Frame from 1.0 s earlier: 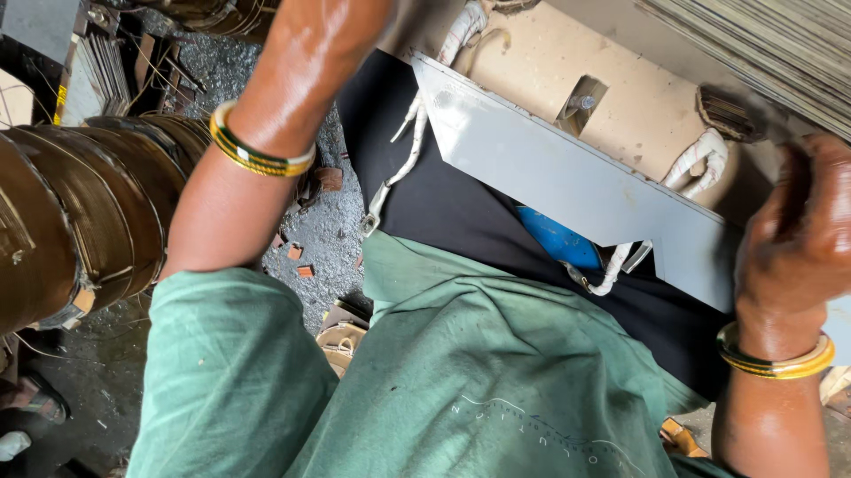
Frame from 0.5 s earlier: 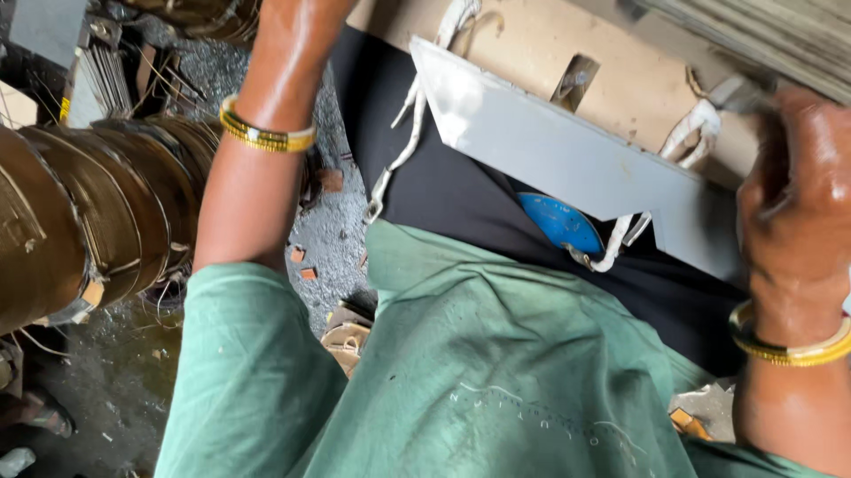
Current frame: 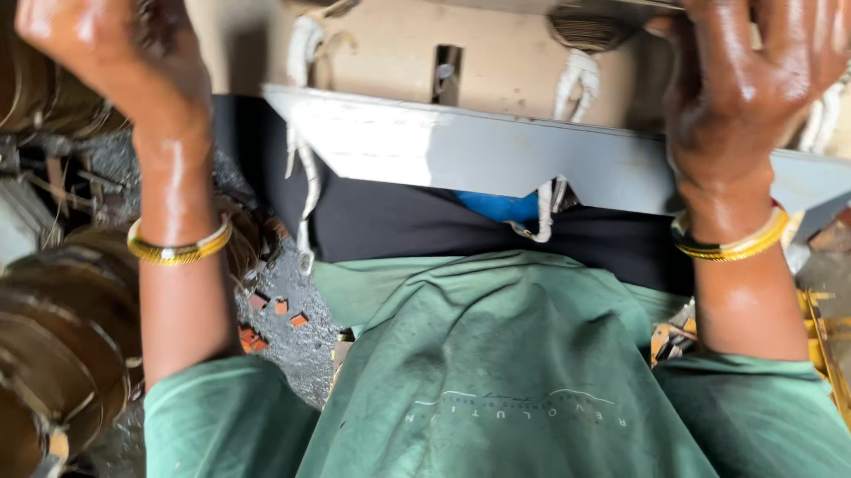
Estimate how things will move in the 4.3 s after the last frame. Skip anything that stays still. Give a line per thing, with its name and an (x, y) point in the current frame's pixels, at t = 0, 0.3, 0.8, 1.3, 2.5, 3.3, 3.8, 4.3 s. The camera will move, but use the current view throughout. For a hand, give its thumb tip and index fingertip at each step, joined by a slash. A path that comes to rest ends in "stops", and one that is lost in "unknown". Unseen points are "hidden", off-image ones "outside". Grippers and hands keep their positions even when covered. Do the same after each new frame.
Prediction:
grey notched steel lamination sheets: (548, 153) (548, 153) (548, 153) (548, 153) (548, 153) (548, 153) (554, 126) (557, 125)
left hand: outside outside (304, 12)/outside (423, 6)/outside (488, 12)/outside unknown
right hand: (688, 47)/(695, 20) (686, 54)/(718, 39) (678, 57)/(713, 14) (713, 21)/outside (695, 41)/(651, 9) (658, 84)/(655, 27) (577, 199)/(614, 117) (578, 194)/(612, 119)

